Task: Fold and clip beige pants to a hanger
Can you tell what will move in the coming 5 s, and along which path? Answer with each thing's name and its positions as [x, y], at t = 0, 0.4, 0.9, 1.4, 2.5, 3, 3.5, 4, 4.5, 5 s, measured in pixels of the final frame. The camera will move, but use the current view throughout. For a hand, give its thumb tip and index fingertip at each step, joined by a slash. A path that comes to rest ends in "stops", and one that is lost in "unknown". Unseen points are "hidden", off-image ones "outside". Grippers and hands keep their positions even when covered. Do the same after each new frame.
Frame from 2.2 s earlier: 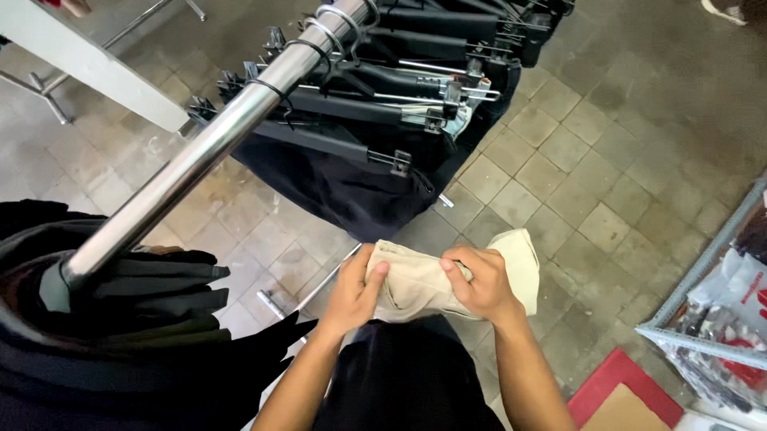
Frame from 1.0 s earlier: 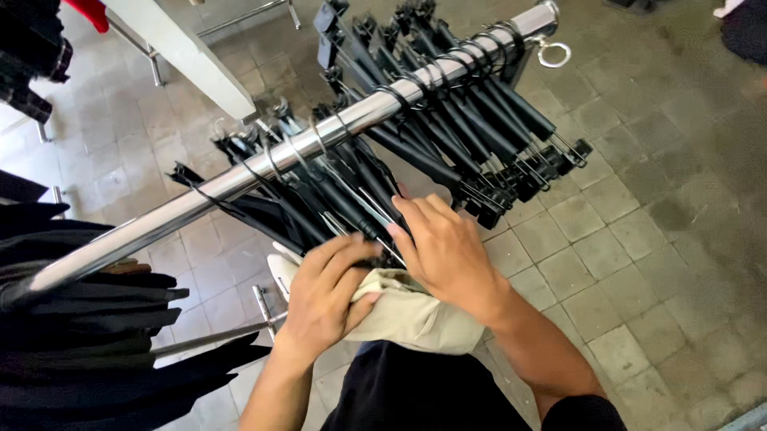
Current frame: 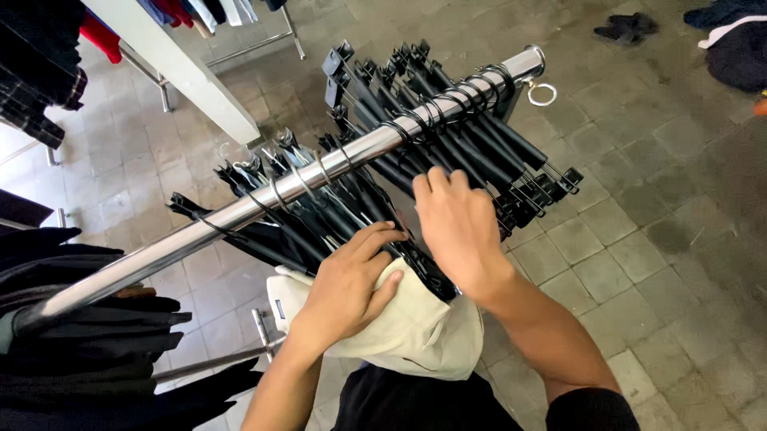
beige pants: [405, 326] [404, 326] [407, 324] [403, 335] outside outside outside outside outside outside
black clip hanger: hidden [393, 191] [426, 219] [507, 328] outside outside outside outside outside outside
left hand: [406, 273]/[386, 281] [399, 276]/[384, 285] [401, 272]/[381, 284] [377, 303]/[370, 310] outside outside outside outside outside outside
right hand: [418, 205]/[425, 187] [408, 212]/[418, 207] [464, 279]/[469, 260] [555, 341]/[545, 327] outside/[353, 425] outside outside outside outside outside

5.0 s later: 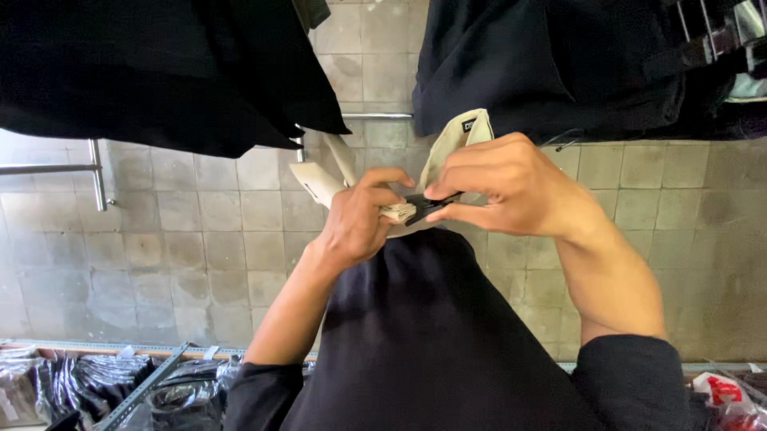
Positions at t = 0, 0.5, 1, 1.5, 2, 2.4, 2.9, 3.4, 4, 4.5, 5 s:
beige pants: [413, 198] [398, 205] [409, 150] [399, 178] [394, 186] [391, 186] [399, 192] [485, 188] [462, 211] [477, 217] [477, 231]
black clip hanger: [461, 192] [463, 186] [466, 173] [418, 142] [399, 144] [393, 150] [390, 161] [412, 178] [407, 182] [410, 196] [415, 209]
left hand: [399, 216]/[400, 201] [410, 216]/[396, 191] [383, 195]/[368, 175] [307, 194]/[298, 174] [266, 176]/[278, 173] [270, 178]/[278, 175] [289, 174]/[249, 165] [465, 217]/[463, 159] [439, 192]/[437, 167] [437, 218]/[440, 185] [444, 228]/[445, 196]
right hand: [426, 210]/[439, 201] [408, 206]/[415, 190] [431, 187]/[436, 180] [466, 118]/[471, 102] [496, 140]/[506, 123] [514, 157]/[526, 147] [531, 172]/[520, 166] [457, 196]/[468, 188] [467, 190]/[465, 182] [478, 203]/[480, 197] [479, 219]/[478, 214]

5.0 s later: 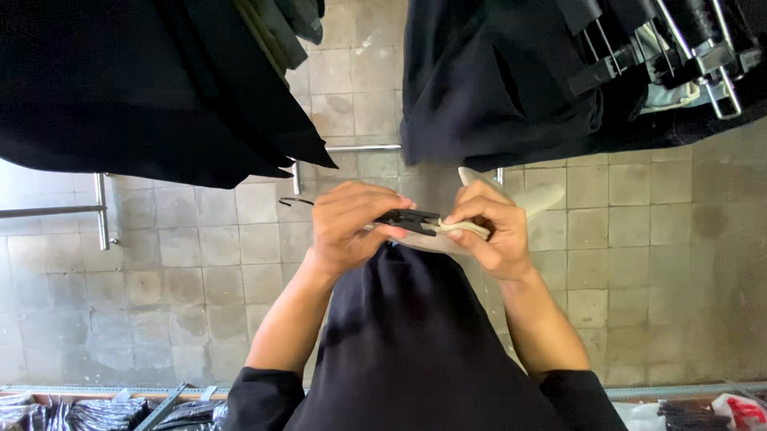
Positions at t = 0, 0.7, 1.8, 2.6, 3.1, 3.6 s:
beige pants: [443, 236] [437, 236] [439, 232] [446, 203] [446, 206] [435, 185]
black clip hanger: [383, 217] [385, 217] [385, 214] [449, 164] [476, 181] [479, 192]
left hand: [409, 232]/[410, 204] [411, 230]/[408, 202] [422, 233]/[422, 203] [330, 147]/[341, 153] [351, 134]/[361, 139] [407, 110]/[407, 113]
right hand: [447, 226]/[446, 221] [437, 223]/[437, 221] [440, 220]/[440, 215] [603, 216]/[605, 212] [578, 250]/[573, 218] [506, 235]/[503, 220]

